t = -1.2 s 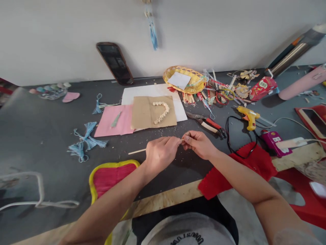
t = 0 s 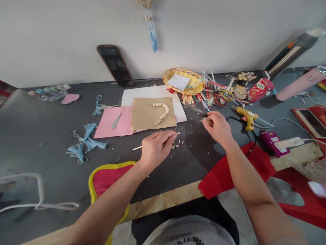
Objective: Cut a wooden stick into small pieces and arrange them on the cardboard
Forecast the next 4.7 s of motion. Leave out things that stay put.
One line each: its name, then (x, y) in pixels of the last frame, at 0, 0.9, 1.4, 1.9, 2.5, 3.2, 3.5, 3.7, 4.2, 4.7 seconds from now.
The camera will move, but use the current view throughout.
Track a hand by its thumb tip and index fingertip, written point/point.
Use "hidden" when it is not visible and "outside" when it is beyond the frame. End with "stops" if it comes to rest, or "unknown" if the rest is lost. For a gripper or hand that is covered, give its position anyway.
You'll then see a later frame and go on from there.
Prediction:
thin wooden stick: (156, 142) (151, 136) (155, 142) (157, 144) (160, 147) (159, 146) (159, 146) (159, 148) (159, 154) (159, 156)
red and black pruning shears: (207, 118) (187, 129) (185, 130) (185, 134) stops
left hand: (174, 136)/(176, 135) (165, 126)/(166, 128) (170, 131)/(169, 136) (173, 135)/(172, 142) (177, 143)/(173, 147) (175, 136)/(176, 142) (172, 138)/(175, 143) (175, 138)/(176, 145) (176, 138)/(175, 143) (174, 140)/(174, 145)
right hand: (204, 120)/(207, 123) (195, 139)/(187, 132) (193, 139)/(186, 133) (188, 140)/(186, 123) (190, 141)/(184, 124) (190, 141)/(185, 126) (189, 144)/(182, 128) (189, 141)/(185, 123) (191, 142)/(184, 127) (190, 143)/(183, 127)

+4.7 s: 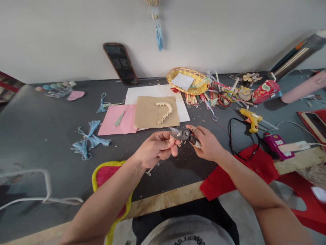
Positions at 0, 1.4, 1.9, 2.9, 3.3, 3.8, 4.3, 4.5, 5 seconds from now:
thin wooden stick: (162, 156) (164, 153) (164, 152) (163, 151) (163, 150) (164, 154) (163, 150) (162, 149) (166, 152)
red and black pruning shears: (189, 136) (194, 134) (193, 133) (193, 133) (194, 135) (194, 135) (193, 135) (193, 137) (208, 121)
left hand: (178, 141)/(178, 145) (180, 142)/(176, 146) (178, 139)/(175, 143) (177, 138)/(171, 141) (180, 137)/(175, 142) (180, 142)/(175, 146) (178, 137)/(175, 142) (178, 137)/(174, 143) (184, 140)/(180, 145)
right hand: (192, 143)/(186, 127) (194, 139)/(189, 122) (195, 139)/(189, 125) (196, 139)/(190, 125) (194, 140)/(188, 127) (193, 140)/(189, 124) (194, 142)/(187, 130) (192, 144)/(187, 134) (202, 126)/(207, 115)

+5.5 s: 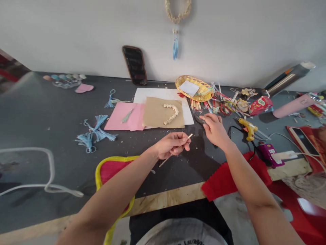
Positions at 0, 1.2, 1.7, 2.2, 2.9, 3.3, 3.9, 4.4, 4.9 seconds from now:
thin wooden stick: (176, 150) (172, 154) (172, 154) (172, 154) (173, 154) (170, 146) (174, 147) (174, 143) (173, 143)
red and black pruning shears: (205, 123) hidden hidden hidden hidden (209, 132) (209, 132) (208, 128) (212, 121)
small wooden piece: hidden hidden hidden hidden hidden (184, 110) (188, 139) (185, 135) (184, 133)
left hand: (189, 140)/(188, 143) (185, 146)/(188, 147) (186, 147)/(189, 148) (187, 147)/(189, 149) (189, 148)/(189, 149) (182, 132)/(183, 135) (190, 138)/(184, 141) (186, 135)/(183, 137) (185, 134)/(182, 134)
right hand: (205, 124)/(199, 117) (178, 112)/(174, 111) (179, 113)/(174, 112) (178, 113)/(173, 112) (171, 110)/(170, 111) (185, 112)/(183, 112) (193, 139)/(187, 139) (206, 135)/(210, 133) (207, 128)/(208, 126)

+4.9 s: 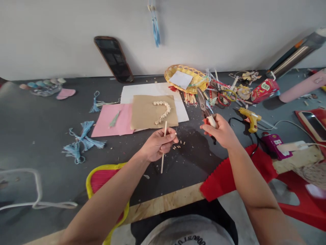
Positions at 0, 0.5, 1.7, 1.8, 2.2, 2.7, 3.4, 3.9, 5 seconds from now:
thin wooden stick: (164, 147) (159, 144) (158, 144) (159, 144) (160, 146) (169, 154) (162, 146) (160, 149) (168, 157)
red and black pruning shears: (208, 116) (190, 129) (188, 130) (189, 131) (204, 120) (210, 122) stops
small wooden piece: (175, 134) (162, 125) (162, 127) (162, 127) (170, 129) (184, 141) (187, 136) stops
left hand: (176, 135)/(174, 135) (166, 130)/(165, 132) (166, 131)/(166, 134) (166, 131)/(166, 134) (169, 132)/(170, 133) (186, 140)/(181, 144) (168, 126)/(169, 126) (170, 129)/(170, 124) (184, 140)/(187, 136)
right hand: (203, 125)/(205, 121) (199, 138)/(191, 133) (197, 135)/(191, 130) (197, 135)/(190, 123) (200, 127)/(206, 110) (186, 145)/(182, 141) (187, 139)/(187, 141) (191, 135)/(187, 137) (190, 137)/(188, 135)

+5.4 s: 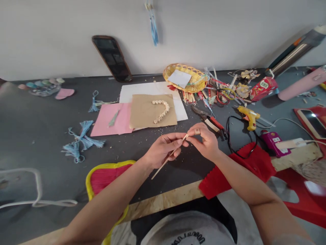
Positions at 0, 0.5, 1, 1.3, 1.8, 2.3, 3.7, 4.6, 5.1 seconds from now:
small wooden piece: (187, 135) (187, 139) (185, 140) (185, 142) (186, 144) stops
left hand: (184, 141)/(188, 136) (185, 144)/(187, 142) (185, 144)/(185, 143) (185, 143)/(185, 144) (187, 145)/(185, 148) stops
right hand: (188, 137)/(189, 137) (187, 141)/(188, 139) (186, 141)/(186, 140) (185, 142)/(186, 142) (186, 146)/(187, 145) stops

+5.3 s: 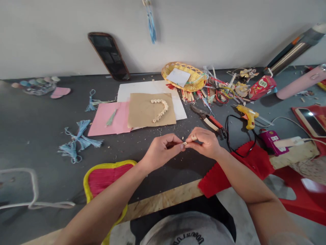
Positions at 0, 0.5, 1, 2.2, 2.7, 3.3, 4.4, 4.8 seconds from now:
thin wooden stick: (165, 153) (165, 153) (164, 153) (161, 147) (162, 146) (162, 147) (143, 134) (144, 133)
red and black pruning shears: (208, 119) (208, 119) (208, 119) (208, 119) (208, 119) (212, 115) (189, 130) (188, 128)
left hand: (184, 145)/(183, 148) (184, 146)/(182, 148) (183, 145)/(182, 149) (181, 139)/(178, 142) (181, 140)/(178, 143) (181, 139)/(178, 143) (156, 119)/(153, 127) (159, 122)/(157, 126)
right hand: (185, 146)/(187, 145) (184, 146)/(187, 145) (184, 145)/(186, 145) (197, 126)/(189, 124) (208, 130)/(212, 127) (214, 121)/(215, 124) (199, 142)/(190, 138) (200, 141)/(189, 131)

